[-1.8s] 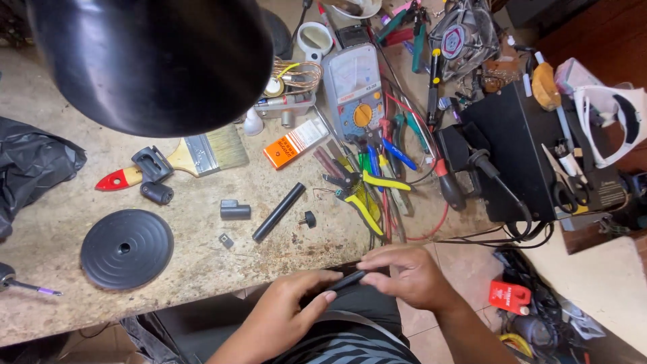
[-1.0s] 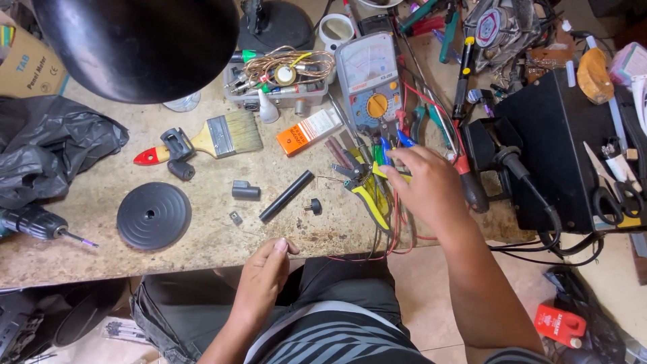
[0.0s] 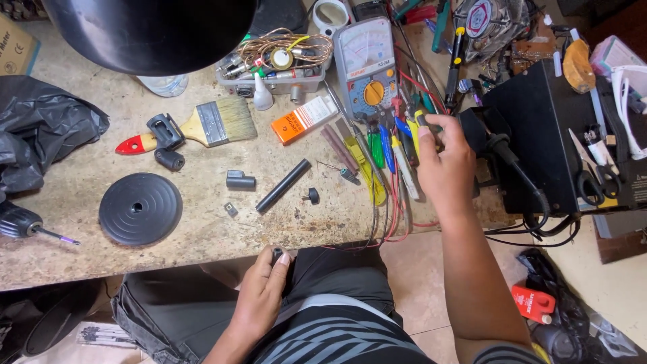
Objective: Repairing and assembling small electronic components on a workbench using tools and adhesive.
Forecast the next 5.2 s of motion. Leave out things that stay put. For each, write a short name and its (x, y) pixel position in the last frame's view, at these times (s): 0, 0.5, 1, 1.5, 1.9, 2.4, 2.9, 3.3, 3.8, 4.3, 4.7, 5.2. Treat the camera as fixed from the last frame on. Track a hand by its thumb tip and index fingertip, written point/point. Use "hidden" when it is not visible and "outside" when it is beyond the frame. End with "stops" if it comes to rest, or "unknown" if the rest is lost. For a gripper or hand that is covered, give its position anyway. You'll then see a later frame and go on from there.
thin black rod: (277, 257) (278, 261) (279, 274) (255, 278) (253, 275) (251, 271) (249, 267) (247, 273) (250, 259) (241, 257) (241, 257) hidden
yellow-handled wire stripper: (422, 126) (407, 119) stops
yellow utility knife: (365, 168) (365, 168) (364, 151) (378, 151) (266, 254) (261, 258) (275, 250) (256, 260) (251, 261) stops
left hand: (285, 255)/(285, 270) (271, 250)/(281, 280) (278, 252)/(299, 256) (245, 256)/(268, 252) (246, 261)/(267, 270) (246, 262)/(264, 281) (245, 265)/(265, 265) (254, 268)/(266, 274) (256, 265)/(262, 277) (244, 257)/(257, 266) (244, 256)/(259, 270) (249, 258)/(260, 273)
right hand: (425, 132)/(427, 121) (389, 150)/(392, 134) (373, 176)/(376, 165) (390, 166)/(392, 142) (284, 266)/(272, 247) (278, 265)/(268, 246) (279, 259)/(275, 243) (268, 270)/(250, 250) (265, 269)/(255, 251) (257, 265)/(250, 252) stops

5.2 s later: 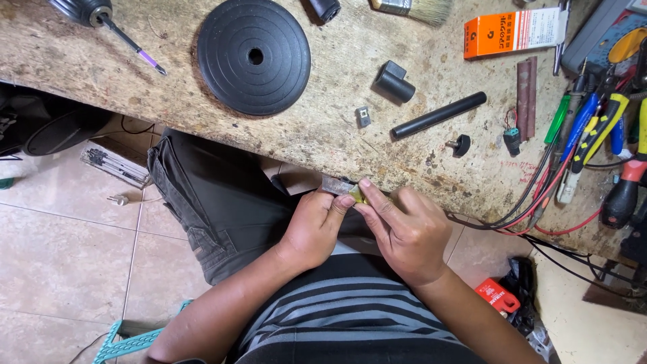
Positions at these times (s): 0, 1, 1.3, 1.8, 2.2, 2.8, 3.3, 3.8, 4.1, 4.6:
left hand: (354, 188)/(351, 206) (355, 198)/(336, 216) (357, 193)/(338, 215) (356, 189)/(346, 205) (356, 209)/(353, 206) (355, 193)/(340, 224) (360, 191)/(355, 202) (355, 188)/(355, 208) (350, 191)/(350, 213) (351, 191)/(341, 219)

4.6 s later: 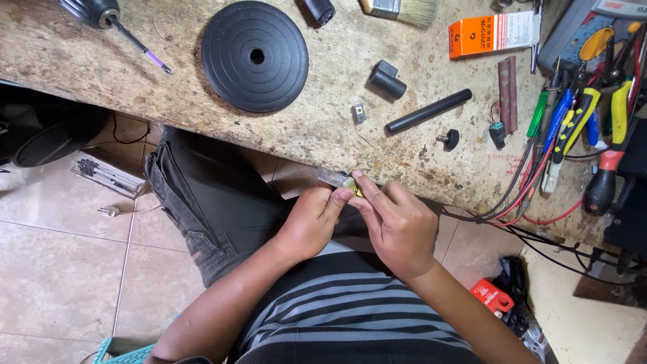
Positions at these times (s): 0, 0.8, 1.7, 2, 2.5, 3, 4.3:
thin black rod: (342, 181) (343, 191) (345, 177) (345, 174) hidden hidden (365, 217)
yellow utility knife: (353, 186) (402, 217) (365, 195) (364, 189) (356, 181) (355, 178) (436, 227)
left hand: (348, 186)/(339, 215) (339, 182)/(349, 184) (349, 189)/(342, 207) (348, 185)/(340, 205) (346, 188)/(337, 200) (339, 182)/(340, 196) (366, 220)/(375, 219)
right hand: (355, 200)/(357, 174) (398, 198)/(390, 175) (361, 199)/(362, 169) (362, 197)/(363, 169) (355, 199)/(355, 173) (350, 198)/(356, 171) (372, 220)/(369, 204)

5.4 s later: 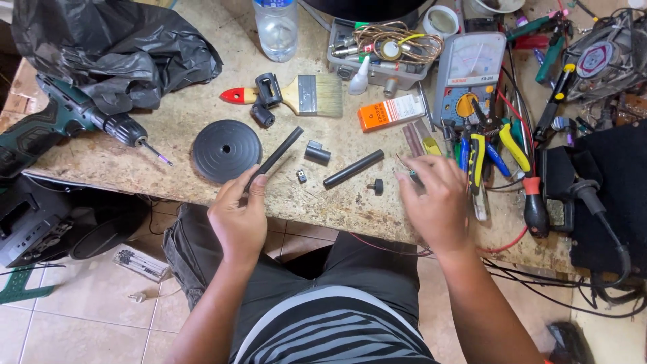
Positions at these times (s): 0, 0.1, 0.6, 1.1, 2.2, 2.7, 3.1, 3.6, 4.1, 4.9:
thin black rod: (275, 157) (272, 154) (284, 144) stops
yellow utility knife: (433, 149) (443, 169) stops
black plastic tube connector: (317, 154) (317, 154) (324, 148) (435, 154) (408, 164) (410, 196) (403, 208) (411, 221) (395, 285) (378, 282)
thick black tube: (354, 169) (354, 169) (354, 169) (354, 169) (362, 179) (366, 207) (363, 217) (370, 224) (363, 286) (349, 283)
left hand: (264, 177)/(259, 168) (262, 174)/(256, 165) (280, 163)/(266, 160) (321, 172)/(310, 159) (344, 193)/(340, 181) (357, 220)/(346, 210) (354, 229)/(344, 220) (362, 233)/(362, 225) (366, 297)/(332, 290) (350, 290)/(325, 287)
right hand: (401, 170)/(406, 156) (372, 170)/(373, 159) (326, 160)/(314, 138) (435, 162)/(450, 146) (412, 171)/(416, 149) (415, 201)/(404, 186) (401, 220)/(392, 202) (400, 235)/(398, 211) (386, 300)/(386, 276) (371, 300)/(365, 278)

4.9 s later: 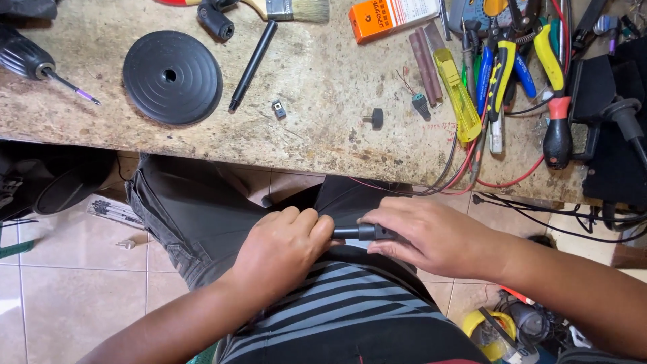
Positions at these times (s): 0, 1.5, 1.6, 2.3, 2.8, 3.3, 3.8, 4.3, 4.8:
black plastic tube connector: (376, 232) (553, 191) (560, 198) (613, 208) (532, 185) (442, 225) (465, 239) (488, 253) (382, 153)
thick black tube: (342, 233) (553, 167) (567, 171) (544, 176) (480, 175) (413, 216) (373, 278) (311, 231) (332, 149)
left hand: (343, 241)/(315, 239) (565, 177)/(586, 169) (576, 182)/(603, 175) (538, 196)/(557, 169) (482, 189)/(475, 173) (415, 227)/(401, 215) (386, 304)/(361, 296) (318, 256)/(292, 246) (321, 158)/(321, 146)
right hand: (368, 253)/(361, 228) (536, 190)/(564, 174) (544, 193)/(577, 188) (602, 220)/(623, 229) (524, 201)/(535, 183) (431, 246)/(455, 205) (396, 277)/(406, 283) (457, 277)/(476, 273) (379, 168)/(385, 140)

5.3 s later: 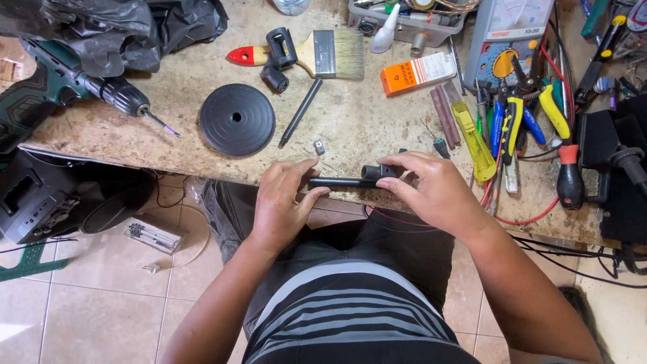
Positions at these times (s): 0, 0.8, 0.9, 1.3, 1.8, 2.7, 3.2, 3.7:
black plastic tube connector: (380, 173) (346, 168) (343, 170) (335, 172) (334, 171) (326, 172) (322, 161) (322, 161)
thick black tube: (339, 182) (331, 183) (332, 184) (334, 183) (335, 183) (343, 182) (332, 175) (323, 170)
left hand: (326, 188)/(317, 162) (317, 190)/(304, 156) (317, 191)/(304, 156) (319, 188)/(302, 155) (318, 186)/(304, 155) (324, 193)/(323, 176) unknown
right hand: (383, 181)/(380, 160) (346, 174)/(344, 154) (345, 173)/(342, 156) (335, 169)/(331, 158) (332, 167)/(329, 159) (356, 184)/(361, 157) (421, 224)/(417, 215) (498, 197)/(499, 192)

